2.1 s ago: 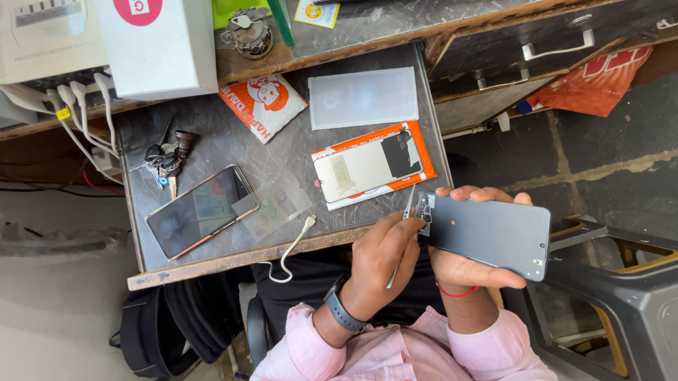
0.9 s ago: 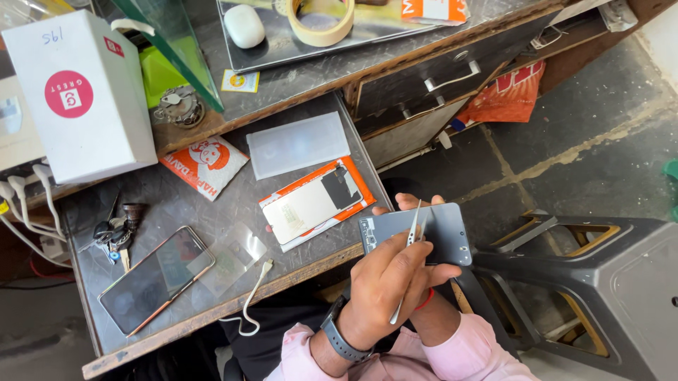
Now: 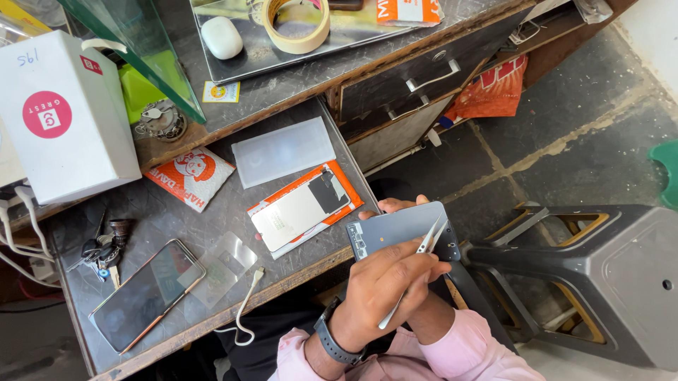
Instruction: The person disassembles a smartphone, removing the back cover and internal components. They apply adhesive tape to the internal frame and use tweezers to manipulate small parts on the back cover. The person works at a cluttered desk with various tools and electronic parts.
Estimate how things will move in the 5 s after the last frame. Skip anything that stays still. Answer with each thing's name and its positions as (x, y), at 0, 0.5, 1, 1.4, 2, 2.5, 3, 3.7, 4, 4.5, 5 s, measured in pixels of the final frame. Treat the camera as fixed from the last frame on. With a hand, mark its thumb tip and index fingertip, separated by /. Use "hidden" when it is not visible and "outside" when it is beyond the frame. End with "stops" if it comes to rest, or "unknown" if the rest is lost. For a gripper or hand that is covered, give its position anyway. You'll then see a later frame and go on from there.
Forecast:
dark smartphone body: (403, 234) (403, 235) (406, 237) (406, 239) (375, 275) (358, 287) (357, 292) (359, 294) (358, 294) (355, 296) (351, 300)
metal tweezers: (414, 270) (417, 277) (421, 288) (419, 286) (313, 260) (283, 279) (280, 282) (282, 281) (282, 281) (288, 280) (284, 269)
left hand: (432, 271)/(430, 257) (427, 281)/(434, 264) (430, 291)/(434, 275) (431, 288)/(431, 272) (331, 268)/(323, 251) (304, 274)/(293, 264) (298, 278)/(287, 268) (301, 277)/(292, 275) (304, 276)/(292, 275) (305, 277)/(293, 276) (293, 268)/(287, 266)
right hand: (437, 260)/(425, 201) (430, 238)/(421, 196) (445, 247)/(424, 198) (453, 269)/(423, 202) (427, 245)/(352, 235) (403, 251)/(338, 251) (401, 254)/(333, 260) (398, 255)/(334, 261) (399, 255)/(333, 261) (391, 256)/(327, 265) (387, 255)/(319, 267)

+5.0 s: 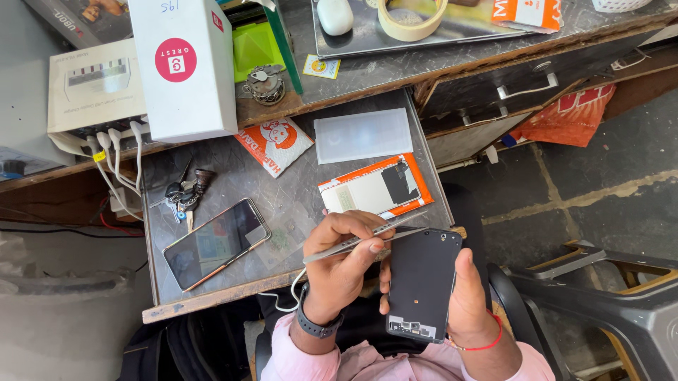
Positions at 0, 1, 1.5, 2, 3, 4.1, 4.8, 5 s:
dark smartphone body: (423, 284) (423, 287) (423, 288) (421, 285) (420, 285) (425, 345) (431, 362) (412, 295)
metal tweezers: (366, 239) (367, 240) (367, 241) (367, 247) (368, 249) (290, 240) (274, 242) (290, 241)
left hand: (375, 240)/(369, 237) (372, 242)/(366, 239) (376, 243)/(370, 241) (381, 249)/(373, 245) (381, 251)/(375, 249) (296, 242)/(286, 231) (277, 247)/(272, 228) (298, 246)/(285, 234)
right hand: (473, 248)/(392, 247) (472, 247)/(390, 253) (472, 247)/(390, 251) (470, 248)/(392, 252) (468, 248)/(389, 252) (418, 334)/(384, 320) (430, 371)/(395, 358) (464, 262)/(377, 257)

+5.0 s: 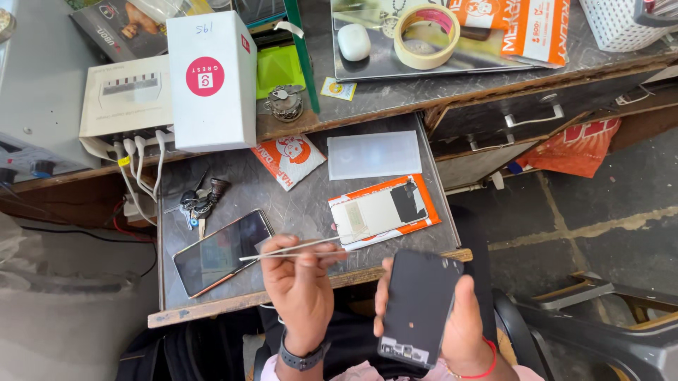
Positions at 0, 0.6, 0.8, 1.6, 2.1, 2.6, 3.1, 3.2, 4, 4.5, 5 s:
dark smartphone body: (420, 308) (422, 299) (422, 296) (426, 294) (425, 298) (426, 296) (426, 298) (426, 300) (449, 264) (459, 257) (489, 259)
metal tweezers: (300, 248) (340, 269) (345, 267) (401, 274) (412, 279) (404, 278) (408, 279) (415, 281) (422, 332) (412, 344) (393, 316)
left hand: (307, 253)/(295, 240) (356, 266)/(344, 261) (355, 268)/(346, 261) (420, 274)/(417, 258) (426, 280)/(427, 266) (419, 278)/(422, 266) (426, 282)/(430, 270) (430, 287)/(435, 273) (433, 338)/(444, 327) (423, 346)/(433, 337) (400, 312)/(400, 301)
right hand: (473, 278)/(385, 268) (479, 269)/(397, 252) (477, 263)/(400, 247) (471, 261)/(406, 240) (466, 263)/(407, 244) (468, 260)/(408, 250) (466, 264)/(404, 244) (465, 263)/(408, 248) (537, 257)/(426, 224) (549, 250)/(445, 214) (590, 300)/(491, 221)

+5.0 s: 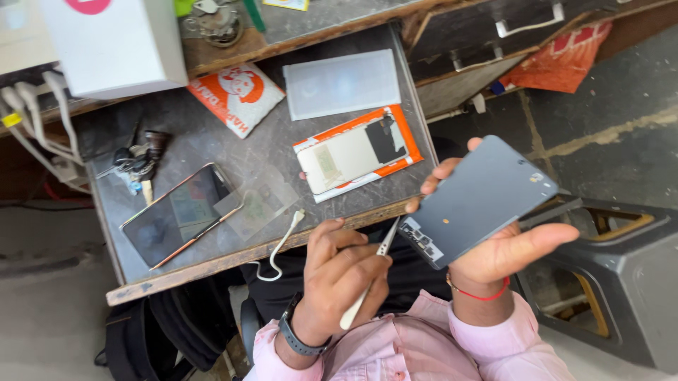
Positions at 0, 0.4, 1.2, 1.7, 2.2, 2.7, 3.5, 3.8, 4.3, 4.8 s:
dark smartphone body: (477, 201) (403, 336) (500, 220) (451, 151) (439, 152) (445, 163) (460, 158) (464, 157) stops
metal tweezers: (373, 270) (235, 209) (248, 140) (246, 144) (246, 144) (246, 144) (246, 144) (246, 144) (246, 144) hidden
left hand: (379, 267)/(378, 258) (246, 216)/(234, 206) (255, 171)/(251, 156) (291, 168)/(283, 157) (258, 177)/(254, 178) (307, 174)/(290, 172) outside outside outside outside
right hand: (589, 238)/(479, 157) (422, 357)/(388, 284) (597, 217)/(492, 151) (527, 112)/(439, 87) (508, 118)/(432, 106) (519, 123)/(433, 99) (526, 115)/(444, 101) (529, 116)/(450, 99) (536, 119)/(450, 106) (539, 116)/(450, 102)

